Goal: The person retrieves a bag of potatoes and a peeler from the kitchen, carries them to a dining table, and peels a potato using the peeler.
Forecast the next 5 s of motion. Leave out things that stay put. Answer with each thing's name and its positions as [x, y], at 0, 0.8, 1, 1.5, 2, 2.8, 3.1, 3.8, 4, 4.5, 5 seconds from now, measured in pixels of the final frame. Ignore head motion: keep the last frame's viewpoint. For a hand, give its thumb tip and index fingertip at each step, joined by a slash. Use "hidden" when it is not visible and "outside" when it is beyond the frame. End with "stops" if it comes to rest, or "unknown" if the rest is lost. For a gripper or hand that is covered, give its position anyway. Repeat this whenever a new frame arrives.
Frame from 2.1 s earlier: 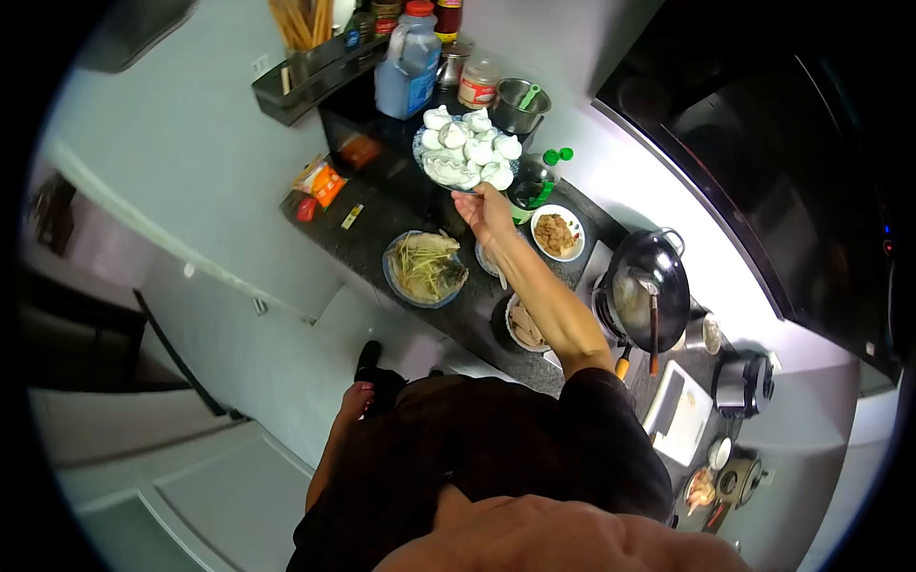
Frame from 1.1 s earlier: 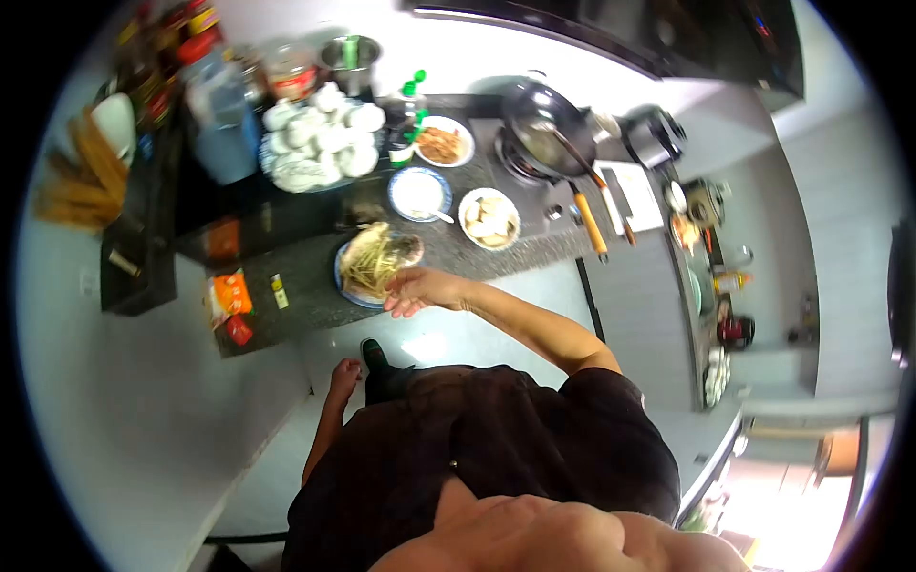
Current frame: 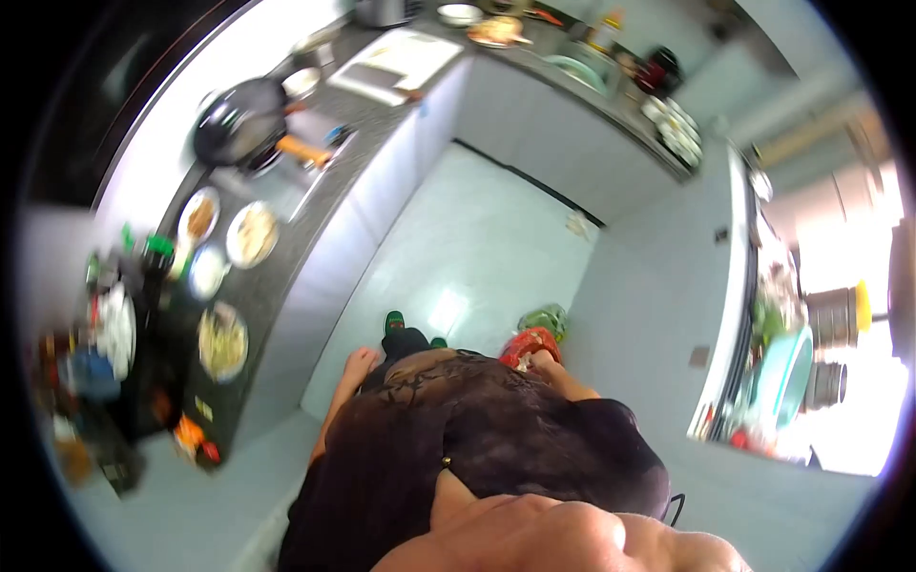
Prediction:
small refrigerator door: hidden hidden hidden hidden hidden [804, 185] [806, 190] [816, 210] [818, 222] stops
left hand: [378, 352]/[379, 358] [399, 247]/[398, 253] [432, 212]/[431, 218] [541, 202]/[537, 205] [564, 169]/[561, 170] [612, 164]/[608, 166] [629, 171]/[626, 173] [657, 172]/[654, 174] [657, 171]/[654, 172] [661, 173]/[657, 175] [771, 185]/[770, 189]
right hand: [520, 360]/[523, 364] [538, 338]/[534, 340] [535, 364]/[533, 365] [633, 264]/[630, 264] [678, 194]/[674, 194] [815, 181]/[824, 195] [818, 178]/[833, 197] [832, 208]/[846, 215] [837, 222]/[848, 229] stops

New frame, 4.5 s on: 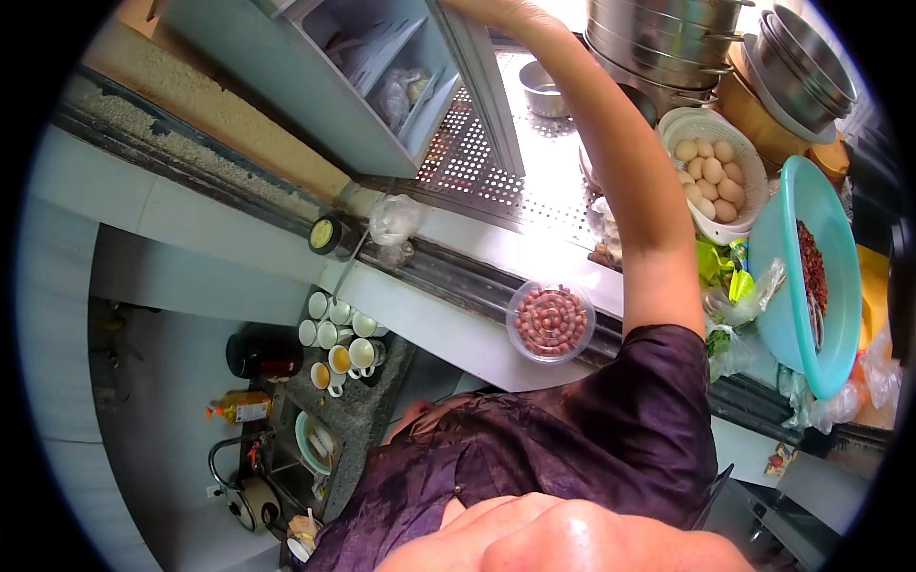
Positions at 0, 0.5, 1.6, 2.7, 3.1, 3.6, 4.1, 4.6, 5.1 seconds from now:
small refrigerator door: [479, 79] [466, 69] [440, 55] [377, 91] [338, 90] [178, 330] hidden hidden hidden
clear plastic bag of potatoes: [399, 94] [399, 94] [410, 92] [274, 155] [214, 253] [234, 445] [341, 550] [329, 504] [334, 464]
left hand: [431, 409]/[433, 405] [396, 275]/[407, 269] [411, 74]/[406, 75] [211, 133]/[224, 114] [154, 280]/[174, 243] [193, 461]/[194, 448] [314, 566]/[313, 560] [322, 518]/[313, 508] [317, 475]/[320, 471]
right hand: outside outside outside [353, 18]/outside [316, 64]/[323, 13] [213, 409]/[222, 386] [331, 534]/[338, 543] [309, 480]/[316, 483] [324, 435]/[329, 432]

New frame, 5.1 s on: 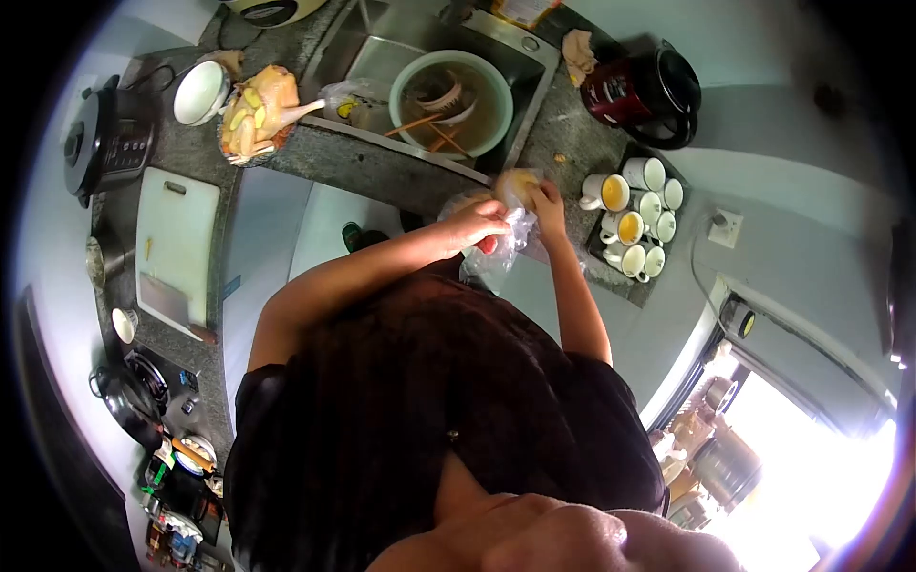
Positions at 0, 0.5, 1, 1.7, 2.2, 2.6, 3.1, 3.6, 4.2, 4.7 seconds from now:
clear plastic bag of potatoes: [501, 222] [380, 226] [181, 269] [150, 286] [147, 276] [145, 272] [144, 269] [148, 260] [141, 263] [144, 252]
left hand: [510, 228]/[511, 224] [364, 211]/[369, 212] [148, 275]/[149, 268] [133, 288]/[138, 289] [149, 282]/[148, 267] [146, 270]/[147, 268] [147, 288]/[148, 283] [152, 292]/[153, 286] [144, 272]/[135, 262] [148, 262]/[141, 251]
right hand: [530, 186]/[528, 186] [403, 181]/[408, 181] [215, 245]/[217, 239] [158, 280]/[160, 277] [139, 278]/[147, 278] [105, 267]/[102, 260] unknown

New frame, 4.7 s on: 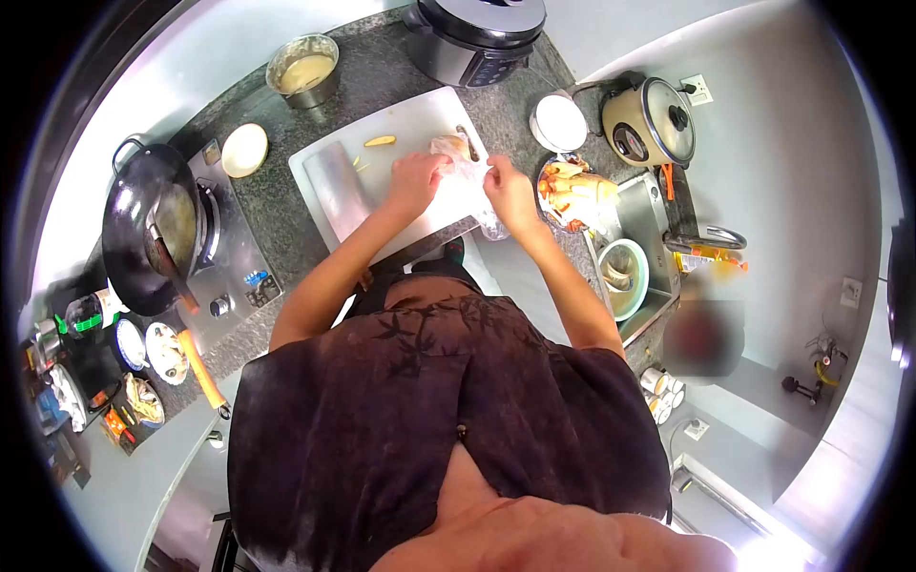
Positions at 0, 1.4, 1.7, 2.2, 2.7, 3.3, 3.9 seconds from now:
left hand: [437, 177]/[448, 164] [444, 160]/[446, 166] [439, 162]/[444, 166] [442, 187]/[450, 178] [442, 185]/[445, 179] [439, 181]/[433, 177] [450, 167]/[447, 167]
right hand: [490, 177]/[491, 163] [457, 186]/[449, 175] [484, 180]/[473, 173] [467, 182]/[465, 169] [470, 186]/[462, 178] [468, 167]/[462, 168] [475, 160]/[468, 160]

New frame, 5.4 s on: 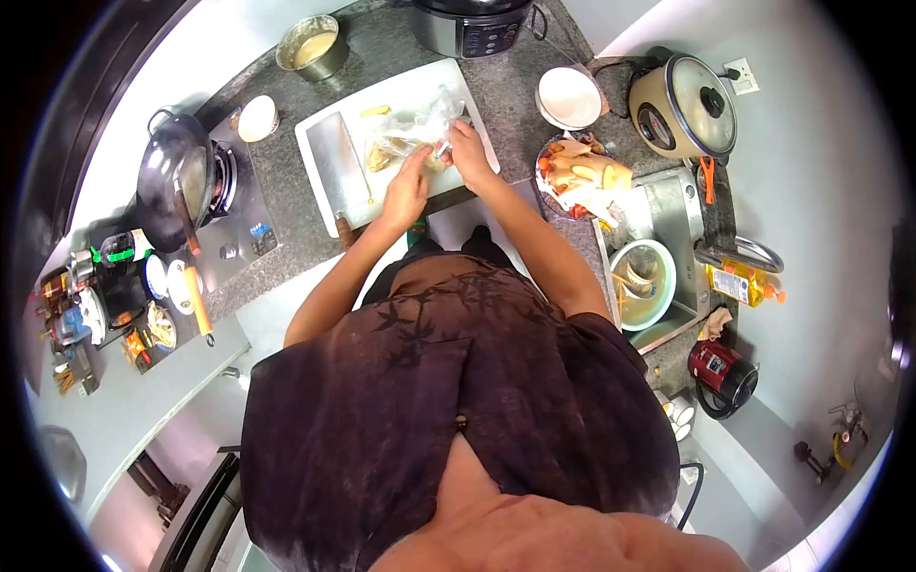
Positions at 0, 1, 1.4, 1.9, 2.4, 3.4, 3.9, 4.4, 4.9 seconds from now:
clear plastic bag of potatoes: [414, 136] [448, 134] [424, 135] [430, 145] [464, 236] [437, 325] [371, 374] [330, 431] [299, 438]
orange peeler: [707, 179] [707, 179] [707, 179] [707, 179] [707, 179] [711, 185] [658, 226] [388, 295] [253, 276]
left hand: [424, 175]/[430, 150] [447, 154]/[437, 110] [396, 139]/[391, 127] [390, 111]/[397, 130] [434, 187]/[438, 205] [448, 322]/[445, 332] [367, 367]/[378, 377] [324, 424]/[333, 429] [297, 431]/[306, 435]
right hand: [449, 128]/[440, 132] [542, 205]/[532, 199] [642, 269]/[639, 262] [625, 300]/[622, 293] [689, 220]/[690, 213] [700, 189]/[704, 191] [649, 243]/[657, 234] [397, 301]/[396, 298] [264, 285]/[260, 277]

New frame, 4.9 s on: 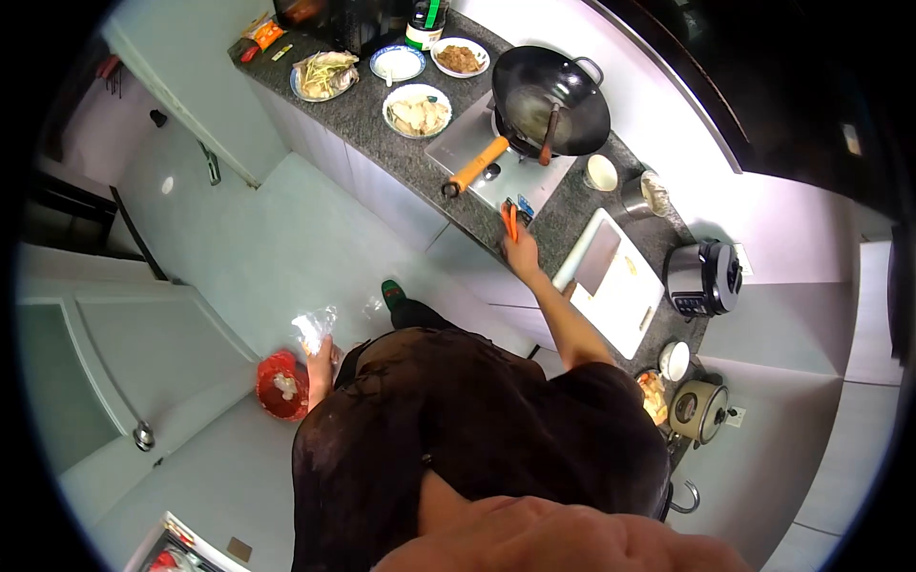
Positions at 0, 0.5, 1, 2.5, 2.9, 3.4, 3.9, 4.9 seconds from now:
clear plastic bag of potatoes: [319, 340] [314, 284] [285, 262] [116, 215] [88, 190] [81, 157] [71, 139] hidden
orange peeler: [511, 222] [481, 149] [480, 167] [206, 149] [161, 132] [127, 104] [108, 88] [107, 68]
left hand: [328, 333]/[332, 348] [301, 273]/[306, 288] [277, 250]/[280, 265] [108, 212]/[112, 217] [82, 185]/[85, 190] [79, 151]/[79, 156] [68, 138]/[69, 140] unknown
right hand: [507, 236]/[507, 227] [480, 159]/[492, 162] [487, 182]/[494, 166] [215, 156]/[220, 155] [164, 138]/[169, 137] [160, 134]/[166, 133] [112, 87]/[113, 88] [107, 71]/[110, 69]

